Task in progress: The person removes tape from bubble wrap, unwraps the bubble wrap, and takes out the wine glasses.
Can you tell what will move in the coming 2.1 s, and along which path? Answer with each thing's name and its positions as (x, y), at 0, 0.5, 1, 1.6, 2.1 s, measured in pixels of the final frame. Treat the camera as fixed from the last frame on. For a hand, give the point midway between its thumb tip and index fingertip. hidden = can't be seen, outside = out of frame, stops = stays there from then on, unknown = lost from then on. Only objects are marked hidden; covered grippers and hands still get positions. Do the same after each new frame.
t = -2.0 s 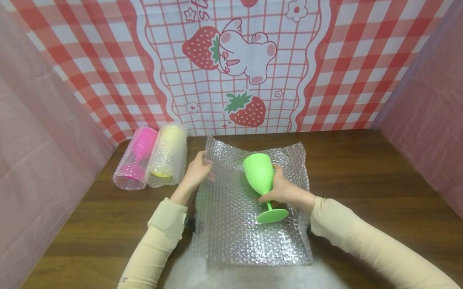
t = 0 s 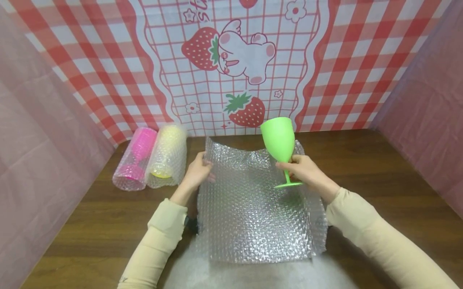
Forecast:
green plastic wine glass: (281, 150) (292, 137) (305, 129) (326, 123) (344, 122)
right hand: (284, 167) (291, 154) (301, 148) (320, 142) (337, 140)

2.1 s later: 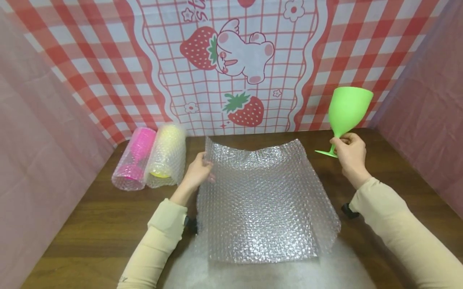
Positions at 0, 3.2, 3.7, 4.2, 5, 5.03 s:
green plastic wine glass: (344, 120) (403, 139) stops
right hand: (337, 139) (391, 157) unknown

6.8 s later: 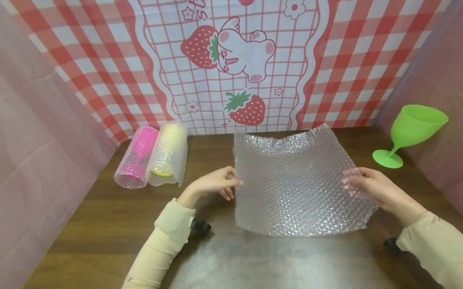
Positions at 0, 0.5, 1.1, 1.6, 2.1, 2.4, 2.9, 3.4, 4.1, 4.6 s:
clear bubble wrap sheet: (300, 183) (315, 175) (325, 168) (333, 168) (336, 168) stops
left hand: (244, 182) (261, 177) (273, 170) (281, 170) (283, 172) (286, 172) (264, 167) (233, 154) (194, 148) (184, 149)
right hand: (346, 177) (363, 170) (376, 164) (389, 161) (397, 168) (401, 167) (413, 161) (373, 152) (306, 152) (275, 156)

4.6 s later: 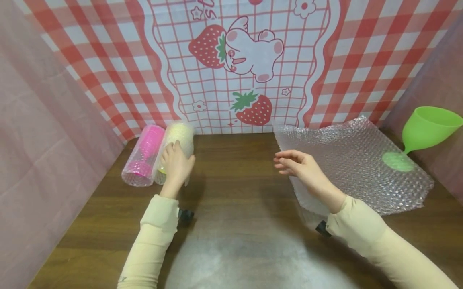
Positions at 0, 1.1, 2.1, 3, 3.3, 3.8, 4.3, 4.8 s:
bubble-wrapped yellow wine glass: (175, 151) (176, 152) (184, 152) (207, 156) (215, 159) (229, 164) (239, 170) (245, 177)
left hand: (190, 148) (180, 152) (184, 153) (204, 155) (212, 157) (225, 163) (233, 170) (239, 179)
right hand: (282, 156) (259, 163) (258, 167) (256, 169) (255, 166) (258, 162) (260, 160) (264, 162)

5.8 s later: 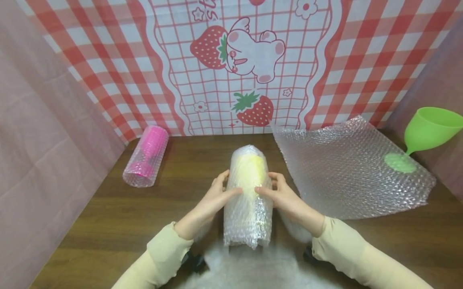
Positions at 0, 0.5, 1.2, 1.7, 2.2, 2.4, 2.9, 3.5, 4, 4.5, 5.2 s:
bubble-wrapped yellow wine glass: (248, 196) (248, 204) (249, 207) (250, 207) (251, 207) stops
left hand: (240, 178) (241, 174) (237, 170) (238, 169) (239, 170) (239, 170) (238, 169) (252, 165) (248, 168) stops

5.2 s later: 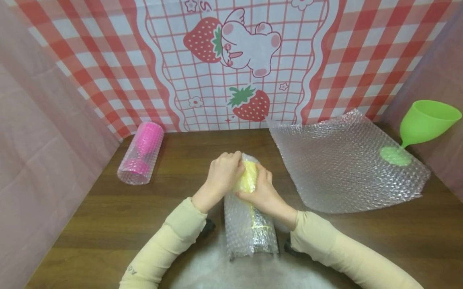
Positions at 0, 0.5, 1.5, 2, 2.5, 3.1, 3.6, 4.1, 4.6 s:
left hand: (242, 163) (241, 157) (243, 156) (239, 156) (231, 155) (225, 156) (221, 158) (218, 160) (217, 162)
right hand: (253, 178) (253, 177) (258, 167) (256, 168) (258, 169) (258, 170) (259, 171) (260, 171) (263, 171)

